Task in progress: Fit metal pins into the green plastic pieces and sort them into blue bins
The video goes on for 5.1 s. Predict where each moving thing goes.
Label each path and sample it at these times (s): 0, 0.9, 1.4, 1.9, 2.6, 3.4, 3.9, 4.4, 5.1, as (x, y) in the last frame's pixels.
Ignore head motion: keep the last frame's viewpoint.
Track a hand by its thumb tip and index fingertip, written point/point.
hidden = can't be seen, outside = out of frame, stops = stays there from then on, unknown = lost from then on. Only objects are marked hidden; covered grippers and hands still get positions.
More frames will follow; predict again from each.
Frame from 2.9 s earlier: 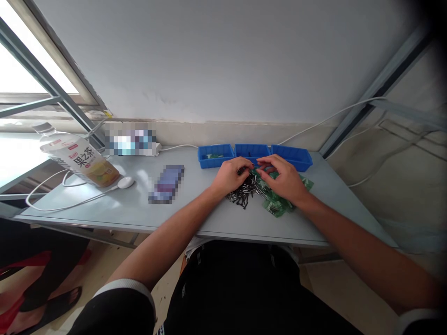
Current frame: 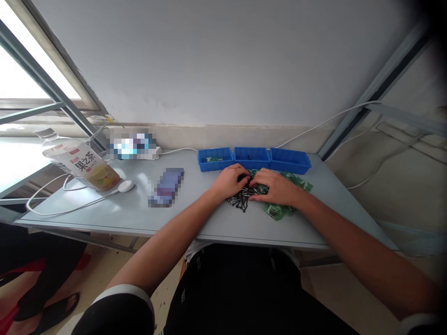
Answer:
left hand: (248, 178)/(251, 179) (251, 170)/(251, 177) (254, 174)/(253, 173) (257, 173)/(256, 173) (256, 172)/(259, 165) (252, 174)/(251, 171) (255, 171)/(251, 157) (253, 171)/(258, 165) (252, 173)/(252, 170)
right hand: (251, 198)/(252, 190) (257, 177)/(256, 178) (260, 175)/(260, 174) (263, 177)/(256, 167) (259, 174)/(255, 170) (257, 176)/(256, 175) (262, 173)/(254, 162) (260, 172)/(254, 170) (260, 173)/(253, 168)

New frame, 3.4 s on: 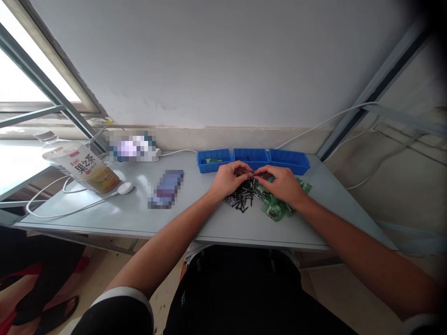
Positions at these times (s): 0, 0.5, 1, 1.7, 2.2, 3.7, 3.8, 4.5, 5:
left hand: (251, 175)/(250, 172) (254, 172)/(251, 159) (253, 172)/(257, 166) (252, 174)/(252, 171) (256, 176)/(252, 162) (255, 185)/(257, 184) (253, 183)/(256, 182) (246, 178)/(250, 177) (247, 177)/(250, 177)
right hand: (256, 178)/(255, 176) (261, 174)/(254, 164) (259, 174)/(253, 172) (260, 174)/(253, 169) (257, 173)/(256, 174) (265, 164)/(265, 171) (263, 168)/(263, 173) (255, 186)/(252, 185) (258, 185)/(252, 185)

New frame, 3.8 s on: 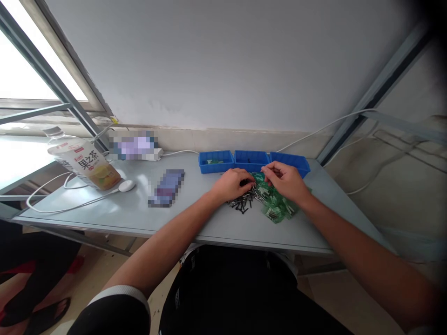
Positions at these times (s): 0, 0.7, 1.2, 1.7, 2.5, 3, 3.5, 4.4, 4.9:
left hand: (253, 184)/(257, 184) (247, 179)/(250, 178) (248, 179)/(250, 179) (248, 178)/(251, 179) (248, 178)/(252, 178) (253, 180)/(259, 173) (252, 174)/(253, 171) (256, 175)/(257, 172) (257, 177)/(259, 172)
right hand: (263, 169)/(263, 175) (255, 187)/(252, 186) (258, 187)/(253, 186) (259, 187)/(254, 186) (261, 186)/(252, 181) (256, 177)/(257, 167) (257, 174)/(257, 175) (256, 177)/(259, 170) (256, 176)/(254, 177)

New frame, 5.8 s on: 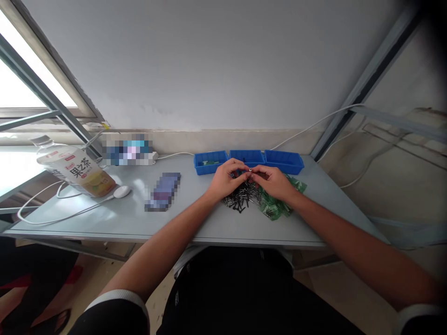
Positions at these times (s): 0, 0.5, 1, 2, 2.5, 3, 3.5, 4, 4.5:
small green plastic bag: hidden hidden (256, 178) (257, 177) (256, 171) (250, 171) (250, 170) (254, 174) (252, 171)
right hand: (249, 175)/(247, 176) (252, 174)/(248, 173) (270, 154)/(266, 157) (266, 180)/(274, 183) (265, 164)/(269, 170) (253, 175)/(253, 172) (253, 175)/(253, 168) (258, 167)/(256, 169) (254, 173)/(256, 171)

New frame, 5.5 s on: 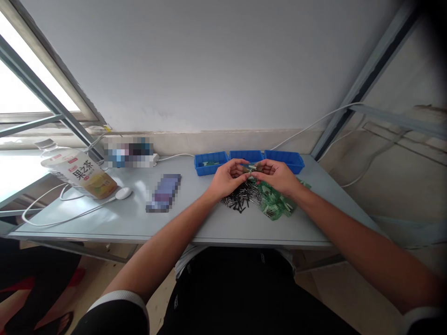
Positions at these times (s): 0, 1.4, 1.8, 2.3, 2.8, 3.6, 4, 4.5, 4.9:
left hand: (251, 176)/(248, 165) (250, 177)/(250, 178) (251, 177)/(250, 179) (248, 174)/(248, 174) (249, 180)/(249, 180) (247, 179)/(246, 179) (251, 177)/(250, 173) stops

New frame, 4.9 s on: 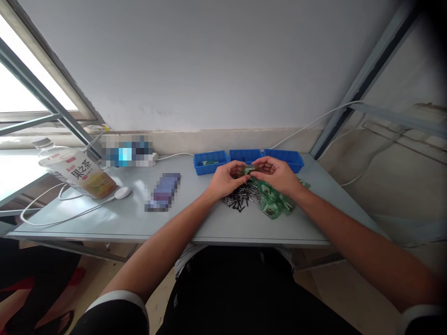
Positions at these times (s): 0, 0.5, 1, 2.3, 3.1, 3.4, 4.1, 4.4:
small green plastic bag: (249, 171) (250, 168) (249, 165) (246, 166) (248, 164) (243, 160) (225, 160) (212, 162)
left hand: (251, 179)/(248, 169) (244, 168)/(246, 163) (243, 168)/(246, 166) (244, 168)/(242, 163) (240, 168)/(243, 165) (235, 168)/(241, 162) (236, 170)/(239, 161) (239, 171)/(245, 165)
right hand: (252, 174)/(254, 166) (256, 167)/(256, 164) (258, 166)/(253, 165) (254, 170)/(249, 168) (256, 168)/(253, 168) (256, 167)/(253, 166) (248, 185)/(243, 180) (247, 185)/(239, 186)

